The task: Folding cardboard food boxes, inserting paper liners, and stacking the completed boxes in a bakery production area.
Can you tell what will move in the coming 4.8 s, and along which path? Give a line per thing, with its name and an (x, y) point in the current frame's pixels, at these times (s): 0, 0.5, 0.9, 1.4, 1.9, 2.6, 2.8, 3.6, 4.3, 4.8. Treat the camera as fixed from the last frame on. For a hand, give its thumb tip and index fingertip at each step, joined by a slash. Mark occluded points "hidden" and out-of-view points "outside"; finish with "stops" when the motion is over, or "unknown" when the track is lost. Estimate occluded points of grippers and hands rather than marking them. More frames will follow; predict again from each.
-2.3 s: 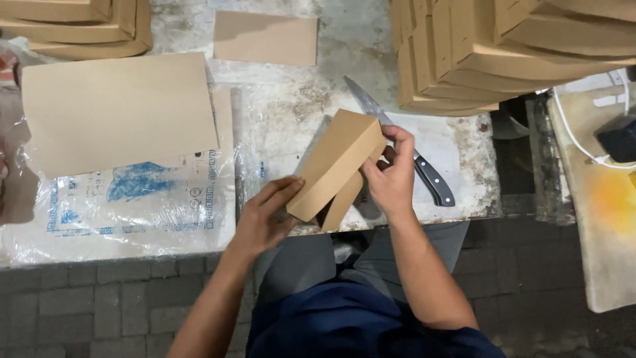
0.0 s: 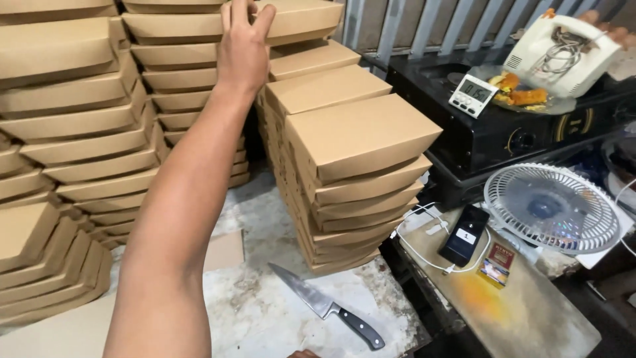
large brown paper sheet: (60, 336) (60, 336) (60, 336) (60, 336) outside outside (196, 334) (231, 324) (233, 309) (236, 308)
left hand: (246, 40)/(267, 18) (254, 54)/(265, 36) (246, 56)/(259, 34) (179, 296)/(182, 282) (159, 325)/(128, 313) (206, 357)/(211, 347) outside outside outside/(243, 348) outside/(252, 357)

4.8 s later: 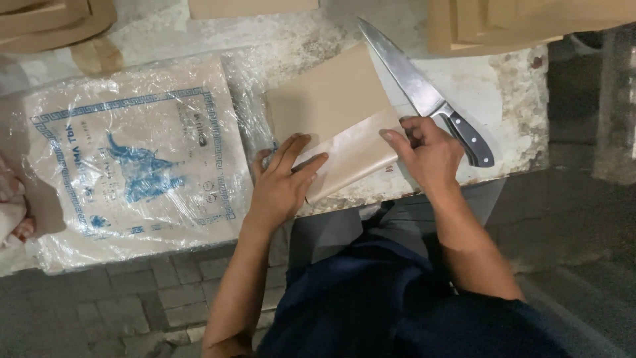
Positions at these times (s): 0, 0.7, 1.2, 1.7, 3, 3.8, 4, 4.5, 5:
large brown paper sheet: (333, 119) (338, 120) (344, 122) (343, 129) (345, 171) (355, 189) (351, 200) (360, 191) (368, 188)
left hand: (315, 173)/(326, 155) (331, 188)/(326, 154) (332, 190)/(328, 149) (333, 193)/(326, 150) (358, 214)/(338, 178) (314, 223)/(291, 212) (315, 225)/(295, 209) (378, 225)/(388, 212) (379, 227)/(386, 213)
right hand: (389, 133)/(406, 126) (385, 145)/(398, 132) (333, 217)/(333, 179) (402, 190)/(405, 159) (364, 225)/(366, 190) (392, 218)/(385, 204) (382, 223)/(374, 210) (381, 221)/(388, 207) (384, 214)/(382, 195)

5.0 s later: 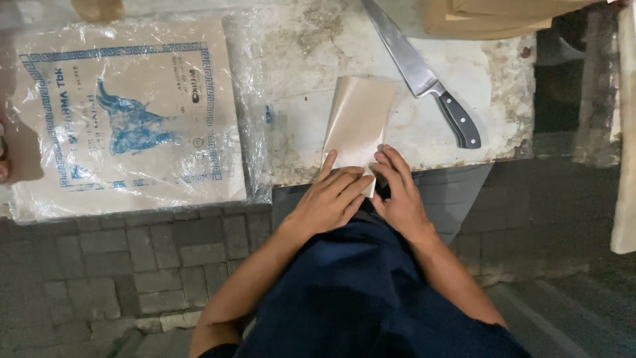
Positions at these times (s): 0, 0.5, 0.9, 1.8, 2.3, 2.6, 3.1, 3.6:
left hand: (365, 193)/(374, 177) (364, 190)/(375, 182) (349, 158)/(355, 126) (338, 136)/(338, 64) (340, 163)/(342, 125) (339, 162)/(342, 125) (338, 168)/(339, 131) (320, 195)/(331, 178)
right hand: (372, 185)/(371, 162) (373, 182)/(366, 161) (372, 183)/(368, 162) (392, 185)/(372, 170) (373, 148)/(362, 125) (348, 109)/(335, 95) stops

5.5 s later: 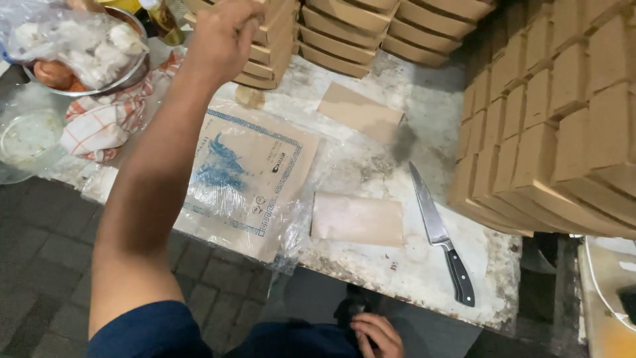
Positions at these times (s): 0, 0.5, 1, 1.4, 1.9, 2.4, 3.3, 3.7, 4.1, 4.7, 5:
small brown paper liner: (361, 111) (361, 111) (361, 111) (361, 111) (361, 111) (361, 111) (351, 137) (381, 169) (376, 269) (384, 275) (385, 283)
brown cardboard food box: (243, 10) (245, 1) (255, 0) (425, 271) (407, 308) (412, 263) (399, 266) (387, 268) (374, 244) (376, 244) (381, 245)
left hand: (249, 19)/(263, 15) (258, 9)/outside outside (402, 284)/(399, 259) (385, 212)/(396, 211) (378, 152)/(373, 133) (375, 176)/(370, 165) (377, 169)/(397, 157) (416, 301)/(429, 284) (365, 286)/(369, 278) (353, 272)/(345, 253)
right hand: (358, 327)/(352, 326) (370, 323)/(364, 316) (366, 313)/(361, 305) (390, 311)/(463, 260) outside/(488, 301) (470, 308)/(457, 276) (439, 317)/(449, 288) (426, 321)/(447, 303) (407, 318)/(406, 307) (406, 306)/(405, 307) (408, 314)/(407, 311)

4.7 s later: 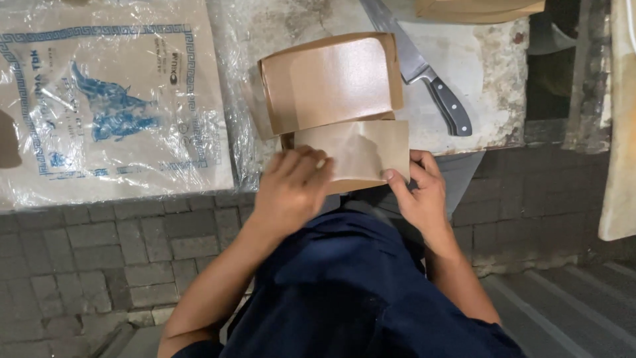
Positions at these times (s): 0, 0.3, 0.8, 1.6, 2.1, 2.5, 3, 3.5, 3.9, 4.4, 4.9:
small brown paper liner: (353, 150) (352, 161) (340, 209) (332, 161) stops
brown cardboard food box: (336, 114) (334, 118) (336, 122) (336, 121) (336, 123) (337, 123) (338, 124) (342, 125) (343, 127) stops
left hand: (331, 174)/(333, 164) (313, 165)/(294, 148) (307, 182)/(316, 163) (300, 182)/(289, 191) (297, 169)/(291, 163) (294, 171)/(292, 159) (289, 171)/(296, 150) (290, 175)/(297, 144) (299, 178)/(294, 143) (275, 155)/(287, 144) (280, 163)/(286, 141)
right hand: (390, 170)/(391, 171) (393, 178)/(391, 175) (403, 184)/(394, 182) (379, 171)/(394, 186) (378, 172)/(396, 186) (373, 172)/(385, 142) (382, 163)/(379, 145) (377, 174)/(376, 141) (380, 178)/(380, 141) (380, 182)/(383, 137) (377, 181)/(382, 136)

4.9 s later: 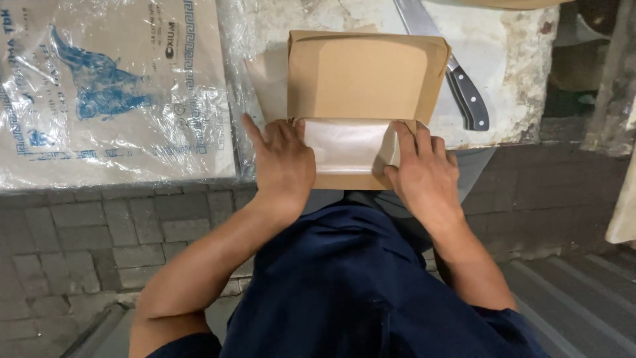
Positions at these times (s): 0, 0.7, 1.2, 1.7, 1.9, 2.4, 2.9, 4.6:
small brown paper liner: (349, 146) (355, 150) (374, 147) (385, 155) (366, 188) (387, 134) hidden hidden
brown cardboard food box: (362, 115) (363, 104) (353, 107) (376, 135) (385, 145) (371, 116) (392, 112) hidden
left hand: (288, 150)/(294, 126) (316, 121)/(280, 84) (277, 101)/(278, 79) (323, 196)/(329, 141) (329, 213)/(346, 153) (334, 191)/(340, 148) (356, 193)/(349, 141) unknown
right hand: (388, 173)/(398, 125) (384, 196)/(440, 122) (422, 155)/(437, 122) (436, 137)/(448, 105) (437, 130)/(454, 100) (418, 214)/(423, 120) (366, 189)/(394, 122) (411, 150)/(431, 108)

